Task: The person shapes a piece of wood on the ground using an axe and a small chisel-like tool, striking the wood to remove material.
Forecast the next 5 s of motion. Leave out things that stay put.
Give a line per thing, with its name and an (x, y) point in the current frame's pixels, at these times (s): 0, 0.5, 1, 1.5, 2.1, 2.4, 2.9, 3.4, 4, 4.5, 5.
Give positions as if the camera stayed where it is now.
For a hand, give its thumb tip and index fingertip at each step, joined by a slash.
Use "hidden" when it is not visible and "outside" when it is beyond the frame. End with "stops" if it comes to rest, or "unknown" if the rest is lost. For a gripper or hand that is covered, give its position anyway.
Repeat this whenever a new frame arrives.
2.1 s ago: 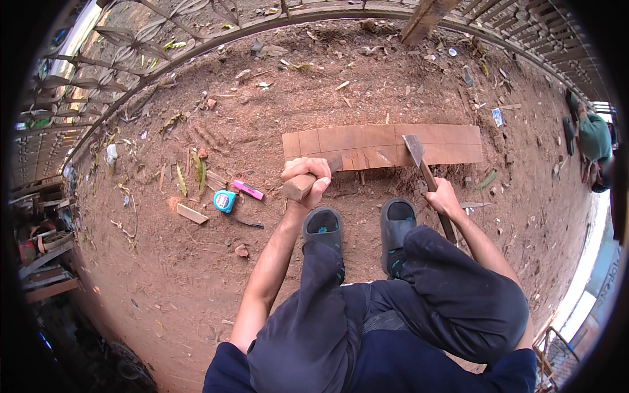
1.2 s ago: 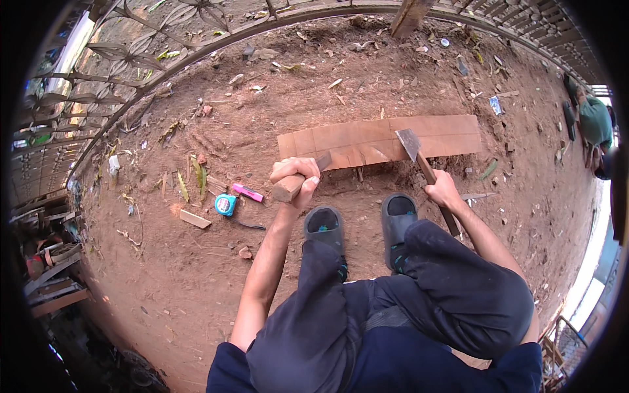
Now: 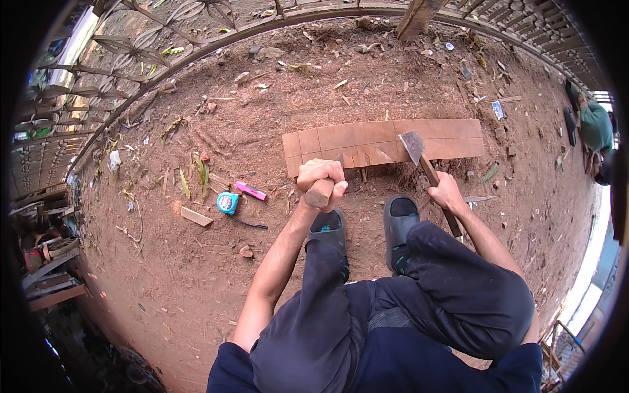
wooden-handled axe: (429, 173) (429, 172) (429, 173) (430, 173) (429, 171) (427, 169) (426, 168) (428, 167) (447, 165) hidden (454, 162)
wooden-handled chisel: (322, 184) (314, 175) (302, 167) (316, 166) (333, 159) (346, 151) (345, 148) (351, 138) (352, 135) (341, 135) (341, 138)
left hand: (345, 180)/(334, 184) (333, 174)/(323, 178) (316, 168)/(308, 172) (339, 163)/(327, 168) (354, 152)/(342, 158) (365, 147)/(355, 153) (364, 145)/(354, 151) (375, 139)/(364, 140) (375, 138)/(364, 141) (362, 135)/(354, 140) (361, 137)/(354, 141)
right hand: (433, 188)/(434, 182) (433, 188)/(434, 182) (432, 188)/(432, 181) (433, 187)/(433, 180) (432, 186)/(433, 178) (431, 185)/(433, 178) (430, 184)/(433, 177) (430, 181)/(435, 174) (447, 179)/(450, 182) unknown

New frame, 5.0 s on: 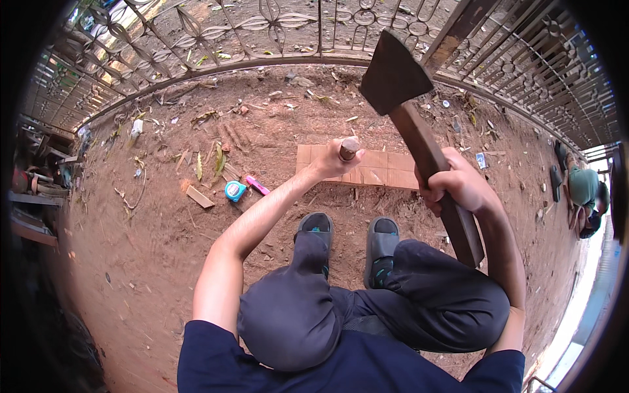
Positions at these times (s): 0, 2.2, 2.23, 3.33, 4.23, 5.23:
wooden-handled axe: (423, 145) (444, 135) (424, 153) (435, 192) (416, 212) (414, 212)
wooden-handled chisel: (347, 151) (349, 157) (354, 155) (353, 155) (320, 150) (329, 160)
left hand: (362, 153)/(356, 156) (364, 157)/(357, 160) (365, 158)/(360, 159) (367, 153)/(360, 156) (332, 146)/(324, 152) (350, 162)/(337, 163)
right hand: (433, 191)/(432, 188) (433, 195)/(426, 177) (424, 199)/(419, 185) (434, 214)/(434, 215) (413, 231)/(414, 232) (414, 230)/(415, 231)

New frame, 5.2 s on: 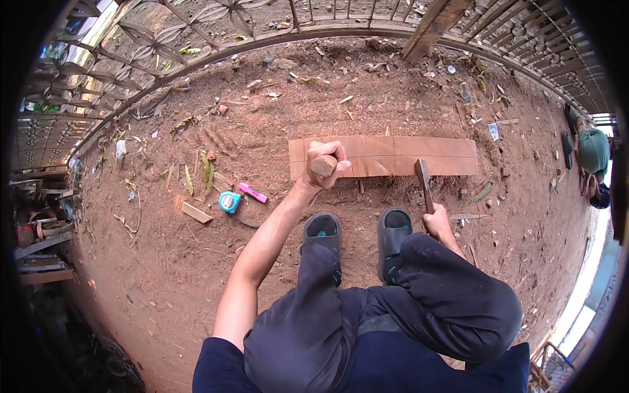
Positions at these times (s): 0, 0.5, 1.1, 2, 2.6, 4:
wooden-handled chisel: (325, 163) (344, 150) (347, 133) (331, 139) (339, 136) (350, 130)
left hand: (350, 163)/(336, 164) (362, 151)/(350, 153) (366, 138)/(357, 138) (352, 140)/(342, 145) (358, 140)/(349, 143) (364, 136)/(357, 135)
right hand: (429, 216)/(429, 217) (427, 216)/(429, 216) (423, 214)/(423, 215) (424, 212)/(425, 213) (424, 212)/(425, 213) (573, 157)/(553, 115)

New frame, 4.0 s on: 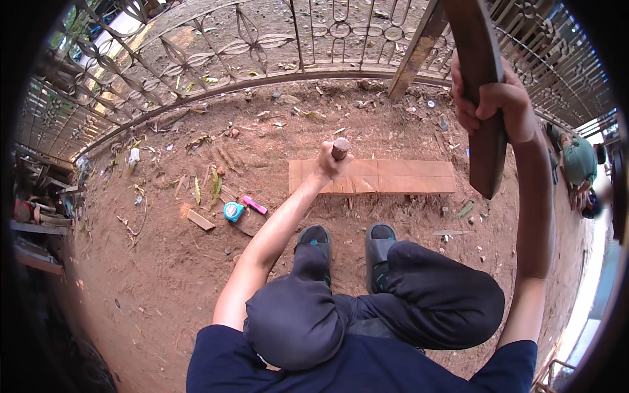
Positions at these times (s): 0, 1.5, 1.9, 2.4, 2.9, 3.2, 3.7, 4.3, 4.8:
wooden-handled axe: (479, 54) (448, 82) (398, 150) (374, 173) (402, 128) (387, 157) (389, 176) (413, 208) (411, 211)
wooden-handled chisel: (338, 152) (337, 154) (338, 154) (339, 156) (338, 156) (336, 156) (340, 158) (305, 142) (315, 154)
left hand: (349, 157)/(344, 156) (349, 156)/(343, 156) (351, 157)/(344, 157) (352, 156)/(344, 154) (351, 159)/(345, 157) (350, 159)/(341, 159) (352, 159)/(346, 157) (308, 125)/(302, 129) (328, 149)/(321, 152)
right hand: (476, 108)/(457, 91) (442, 158)/(424, 131) (408, 188)/(403, 180) (386, 197)/(388, 194) (404, 178)/(400, 167) (403, 194)/(403, 189) (400, 205)/(402, 203) (416, 220)/(420, 216) (411, 226)/(413, 227)

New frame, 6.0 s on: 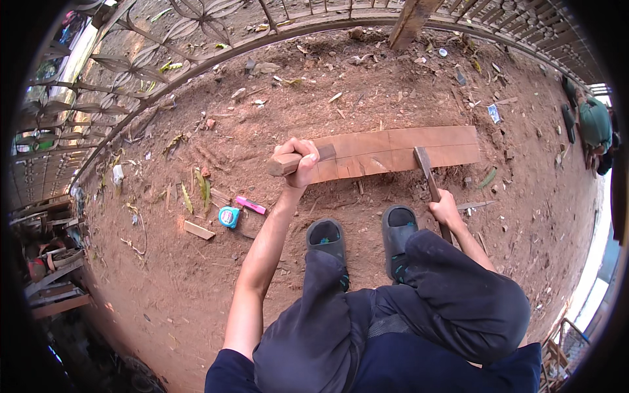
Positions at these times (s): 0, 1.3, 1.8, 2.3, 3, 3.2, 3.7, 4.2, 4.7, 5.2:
wooden-handled axe: (432, 188) (431, 186) (431, 185) (432, 185) (431, 186) (431, 186) (432, 186) (431, 182) (450, 140) (400, 174)
wooden-handled chisel: (299, 160) (305, 160) (309, 166) (318, 147) (319, 178) (322, 178) (333, 145) (329, 149) (334, 140) (339, 143)
left hand: (315, 154)/(307, 160) (319, 152)/(312, 159) (331, 166)/(317, 167) (337, 143)/(324, 147) (337, 175)/(326, 180) (341, 174)/(330, 179) (351, 141)/(340, 147) (349, 144)/(337, 146) (353, 137)/(337, 130) (361, 140)/(354, 137)
right hand: (433, 203)/(437, 202) (432, 204)/(435, 202) (432, 204)/(433, 203) (431, 203)/(433, 202) (431, 204)/(432, 202) (431, 204)/(432, 202) (430, 204)/(432, 202) (429, 200)/(426, 190) (452, 174)/(451, 162) (412, 197)/(418, 201)

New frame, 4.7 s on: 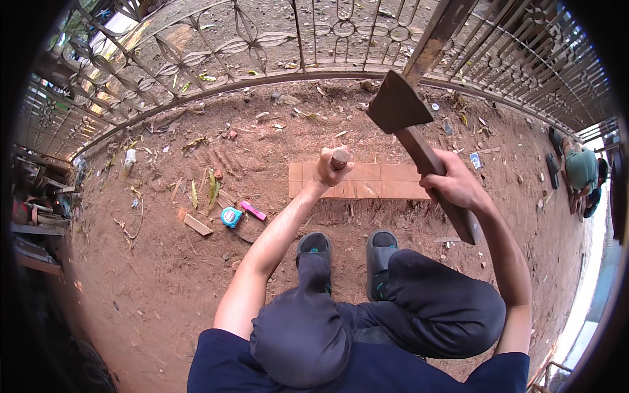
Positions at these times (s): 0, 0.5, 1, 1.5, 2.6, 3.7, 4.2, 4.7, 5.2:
wooden-handled axe: (423, 155) (386, 182) (394, 154) (413, 189) (413, 215) stops
wooden-handled chisel: (337, 162) (341, 165) (342, 160) (337, 162) (318, 131) (323, 138) (323, 135) (323, 131) (326, 140)
left hand: (352, 163)/(341, 153) (358, 164)/(353, 161) (355, 164)/(349, 160) (347, 172)/(354, 154) (329, 116)/(324, 124) (334, 115)/(330, 123) (334, 113)/(329, 121) (335, 108)/(331, 114) (340, 128)/(334, 133)
right hand: (424, 180)/(424, 172) (394, 200)/(399, 205) (397, 184)/(400, 187) (412, 204)/(414, 208) (408, 227)/(411, 232) stops

